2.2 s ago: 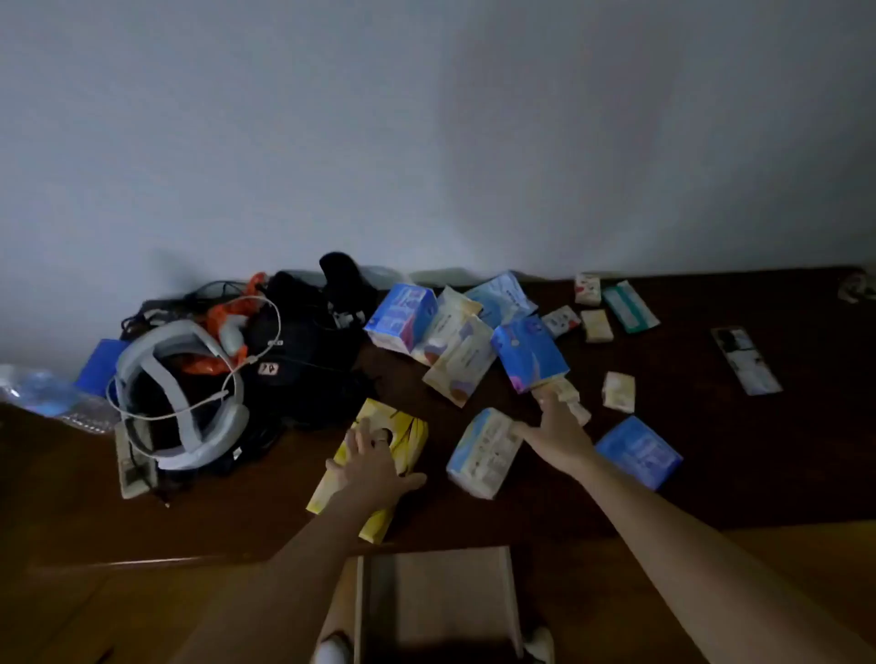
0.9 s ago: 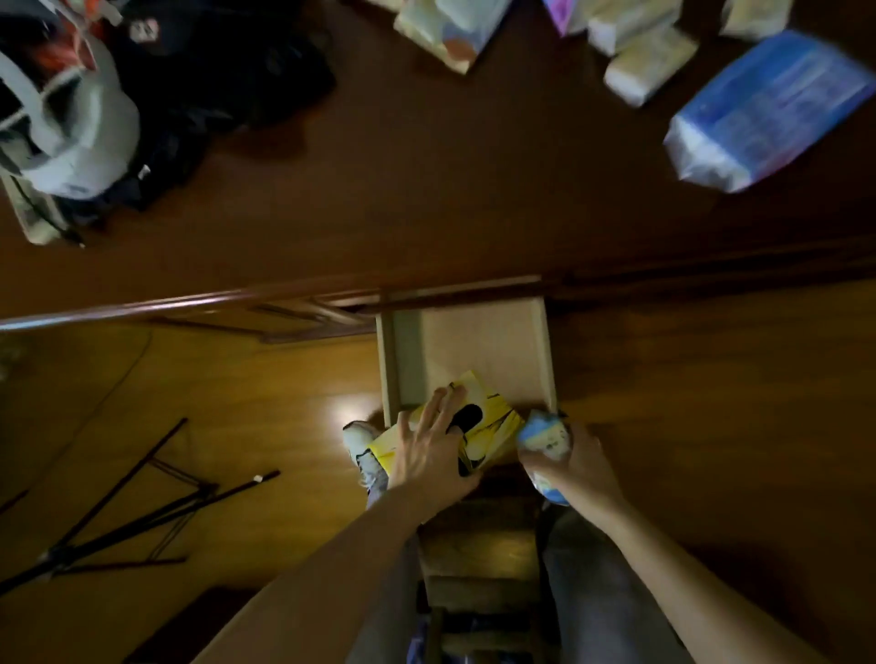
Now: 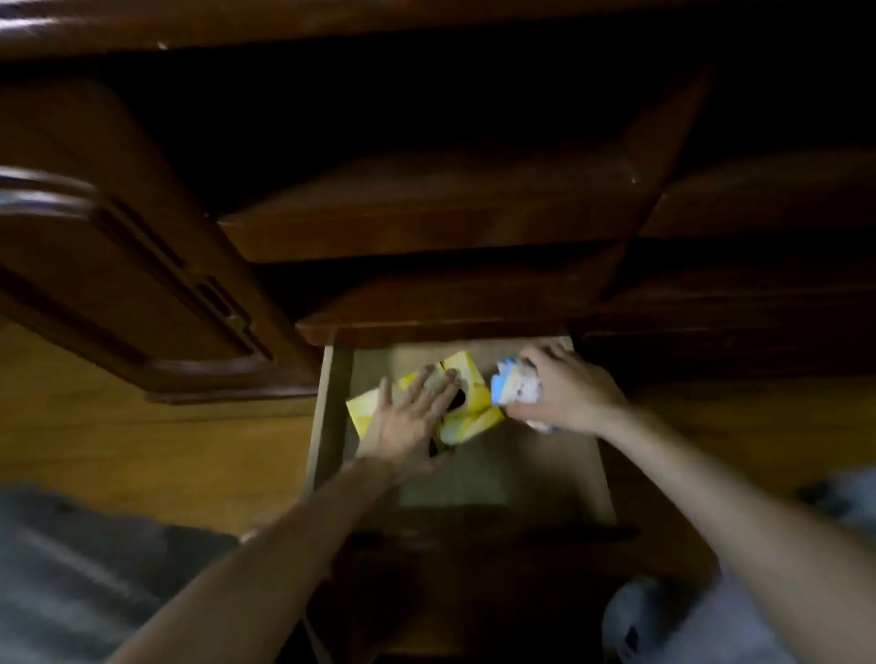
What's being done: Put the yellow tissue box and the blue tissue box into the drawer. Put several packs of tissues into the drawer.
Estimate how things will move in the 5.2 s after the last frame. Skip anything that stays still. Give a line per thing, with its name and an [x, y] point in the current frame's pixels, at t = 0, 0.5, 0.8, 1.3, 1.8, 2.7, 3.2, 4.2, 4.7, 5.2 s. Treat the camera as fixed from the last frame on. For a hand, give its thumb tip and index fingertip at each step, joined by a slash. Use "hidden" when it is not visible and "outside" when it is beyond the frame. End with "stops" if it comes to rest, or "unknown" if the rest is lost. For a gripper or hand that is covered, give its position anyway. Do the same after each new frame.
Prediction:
yellow tissue box: [427, 407] [359, 440] [356, 433] [362, 434] [356, 441] [346, 449] [336, 469] stops
white and light blue tissue pack: [519, 389] [470, 434] [458, 425] [468, 434] [456, 433] [435, 376] [434, 470] [427, 500] stops
left hand: [453, 446]/[451, 371] [422, 458]/[406, 393] [432, 449]/[412, 398] [418, 443]/[379, 426] [418, 427]/[389, 384] [408, 424]/[385, 384] [407, 425]/[384, 385] outside outside outside
right hand: [505, 407]/[520, 361] [467, 460]/[474, 400] [445, 439]/[472, 394] [449, 445]/[474, 412] [457, 465]/[482, 393] [450, 416]/[445, 385] [443, 491]/[457, 442] outside outside outside

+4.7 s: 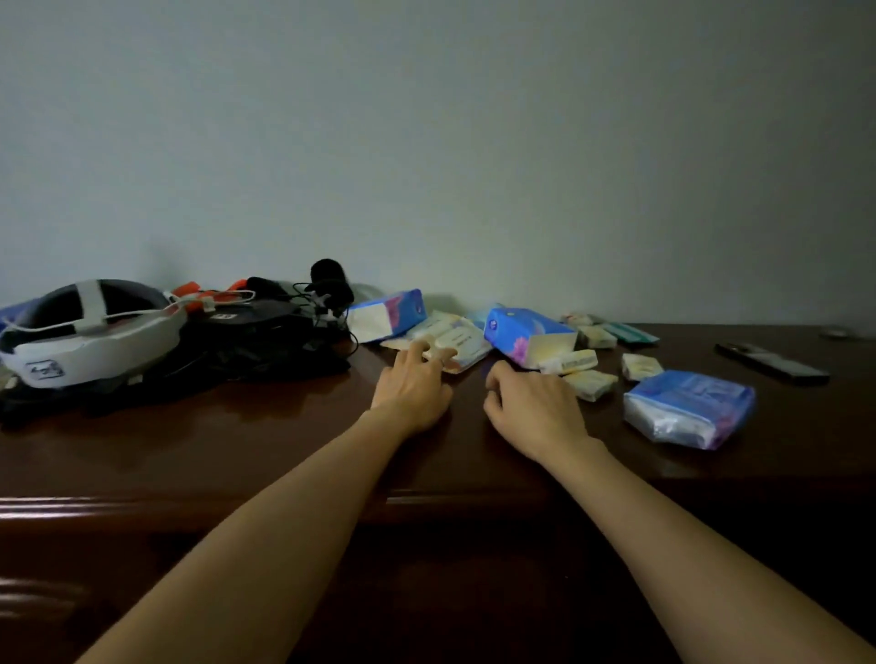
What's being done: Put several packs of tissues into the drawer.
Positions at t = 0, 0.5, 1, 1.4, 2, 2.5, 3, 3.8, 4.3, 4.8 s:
cream and purple wet wipes pack: [454, 346] [454, 346] [377, 356] [361, 374] outside outside outside outside outside outside
cream and purple wet wipes pack: [431, 326] [431, 326] [434, 324] [427, 340] [463, 637] outside outside outside outside outside
left hand: [449, 385]/[446, 353] [422, 373]/[414, 345] [371, 375]/[348, 365] [379, 391]/[371, 361] outside outside outside outside outside outside
right hand: [487, 389]/[494, 384] [473, 367]/[479, 338] [427, 352]/[424, 349] [418, 369]/[427, 373] outside outside outside outside outside outside

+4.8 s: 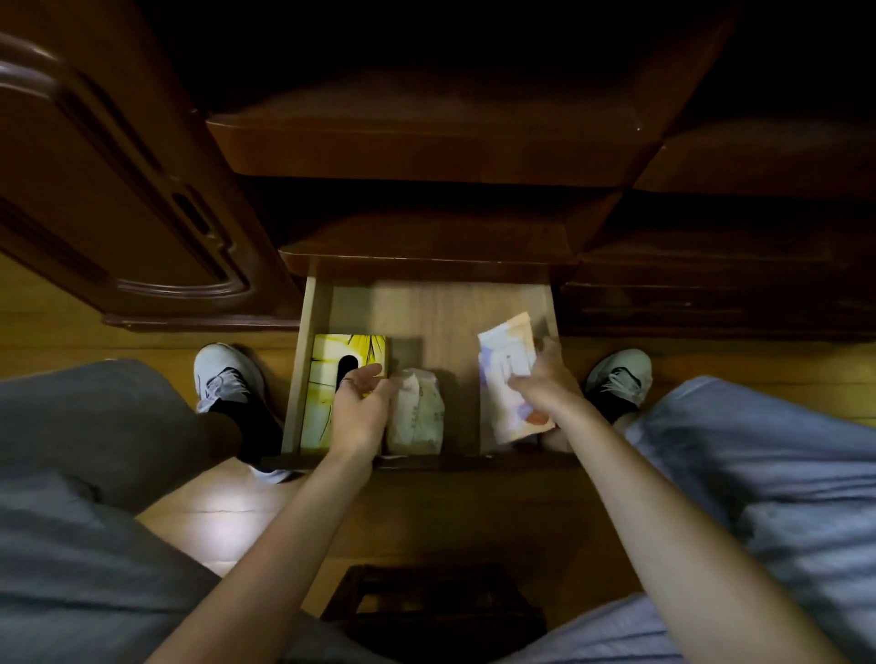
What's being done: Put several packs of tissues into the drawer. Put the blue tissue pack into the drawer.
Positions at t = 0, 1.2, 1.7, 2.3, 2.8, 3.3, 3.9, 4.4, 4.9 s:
cream and purple wet wipes pack: [515, 378] [502, 396] stops
light blue wet wipes pack: outside outside outside outside outside outside [334, 34] [321, 301] [239, 301]
blue and pink tissue pack: outside outside outside outside outside outside [538, 182] [461, 377] [446, 344]
left hand: [392, 377]/[380, 366] [436, 159]/[449, 130] outside outside outside outside [405, 219]/[399, 234] [287, 356]/[289, 363] [214, 350]/[218, 356]
right hand: [513, 371]/[538, 342] [658, 9]/outside outside outside outside outside [502, 252]/[611, 150] [451, 379]/[464, 382] [435, 353]/[464, 339]

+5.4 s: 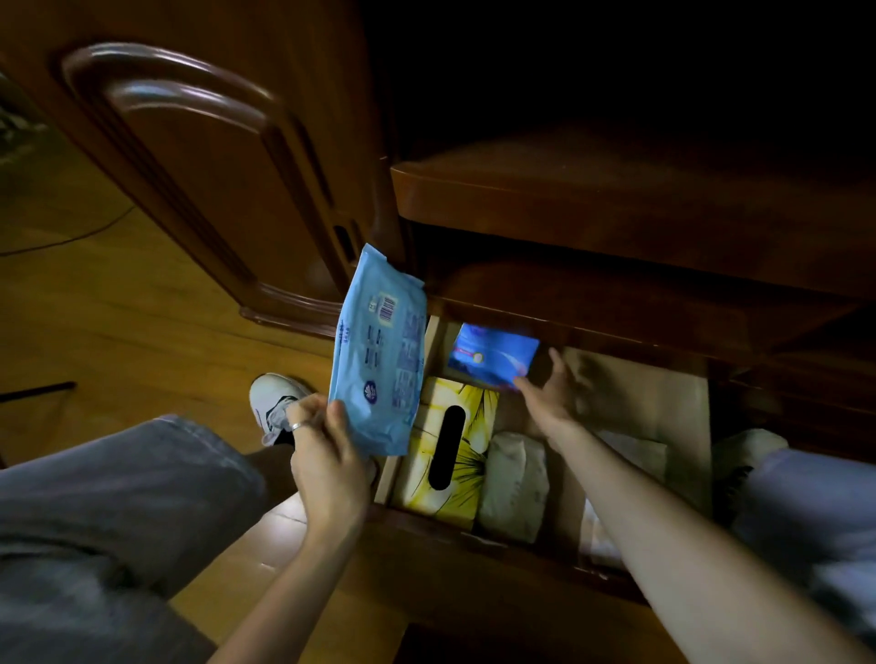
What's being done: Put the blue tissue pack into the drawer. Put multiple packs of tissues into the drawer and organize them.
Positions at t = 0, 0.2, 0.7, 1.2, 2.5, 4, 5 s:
light blue wet wipes pack: [379, 352] [376, 350] [381, 353] [448, 414] [605, 401] [589, 388] hidden
blue and pink tissue pack: [493, 355] [492, 355] [476, 360] [492, 373] stops
left hand: [332, 402]/[332, 408] [328, 402]/[331, 409] [334, 405]/[334, 410] [389, 425]/[386, 429] [502, 455]/[483, 424] [475, 495]/[464, 440] outside
right hand: [515, 376]/[547, 349] [503, 363]/[537, 347] [495, 383]/[520, 344] [503, 367]/[491, 381] [619, 423]/[615, 410] [557, 406]/[568, 392] outside

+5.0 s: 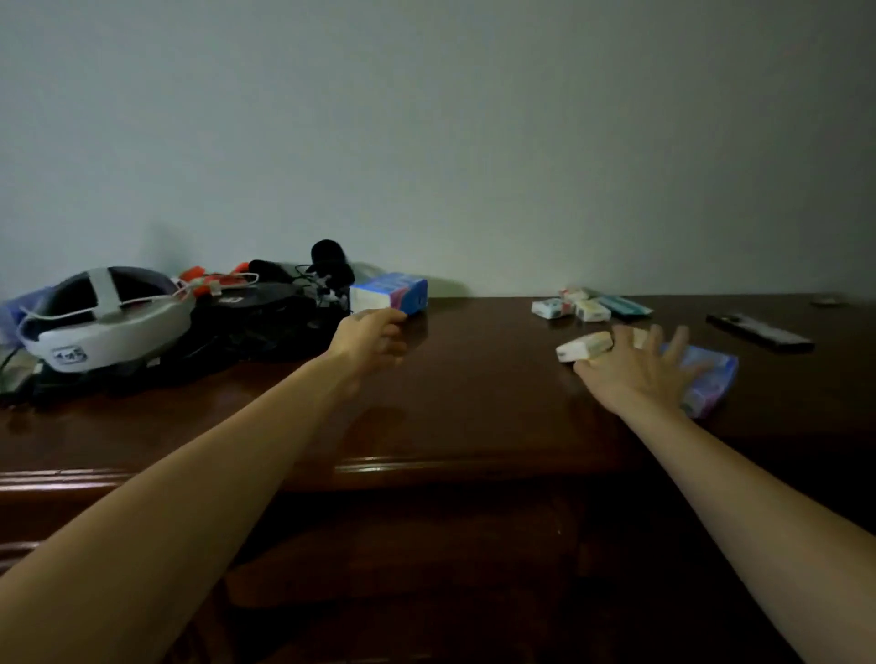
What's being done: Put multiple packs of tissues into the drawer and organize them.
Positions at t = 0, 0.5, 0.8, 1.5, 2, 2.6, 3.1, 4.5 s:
blue and pink tissue pack: [389, 294] [402, 296] [432, 310] outside outside outside outside outside
loose blue plastic tissue pack: [698, 376] [650, 354] [635, 351] outside outside outside outside outside
left hand: [401, 316]/[402, 321] [409, 299]/[373, 284] [444, 317]/[390, 297] outside/[374, 622] outside outside outside outside
right hand: [577, 362]/[620, 336] [571, 340]/[611, 334] [560, 328]/[602, 336] [551, 648]/[527, 609] outside outside outside outside

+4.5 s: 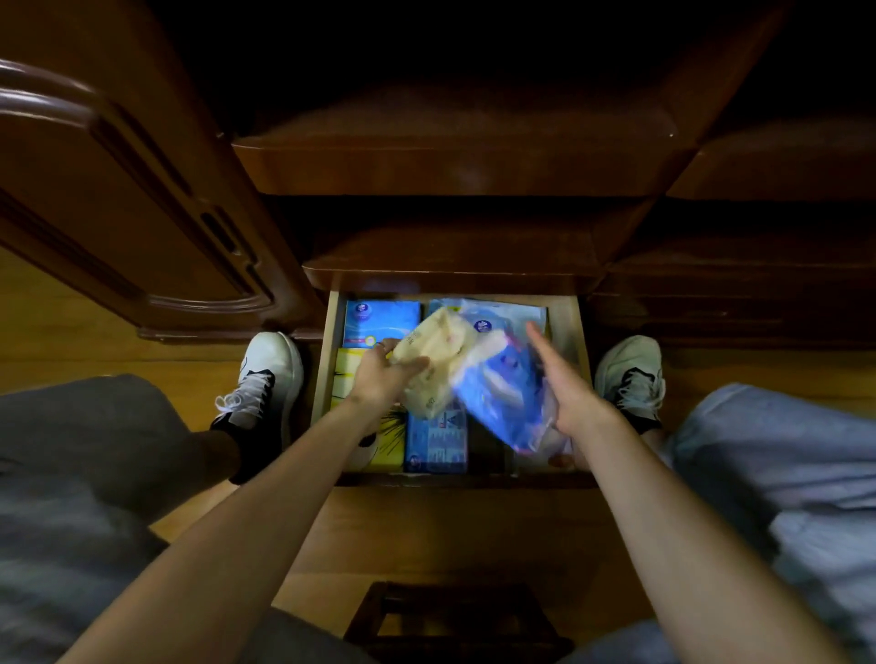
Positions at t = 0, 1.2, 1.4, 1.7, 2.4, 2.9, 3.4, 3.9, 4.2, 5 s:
cream and purple wet wipes pack: [547, 452] [547, 452] [547, 452] [547, 452] [547, 452] [504, 388] [483, 320] stops
loose blue plastic tissue pack: [504, 390] [429, 410] [417, 416] [420, 388] [399, 389] [409, 385] [399, 388] [495, 388] [516, 426] [502, 429]
left hand: [429, 360]/[416, 353] [423, 349]/[424, 382] [406, 357]/[402, 392] [423, 355]/[408, 367] [399, 364]/[380, 363] [409, 361]/[379, 350] [396, 364]/[368, 356] [482, 376]/[466, 360] [440, 383]/[440, 372] [458, 434]/[443, 385]
right hand: [517, 325]/[490, 351] [432, 384]/[444, 393] [420, 390]/[431, 397] [426, 367]/[428, 394] [526, 428]/[529, 357] [498, 382]/[513, 341] [499, 309]/[508, 322] [482, 370]/[490, 341] [510, 416]/[521, 397] [493, 388]/[519, 352]

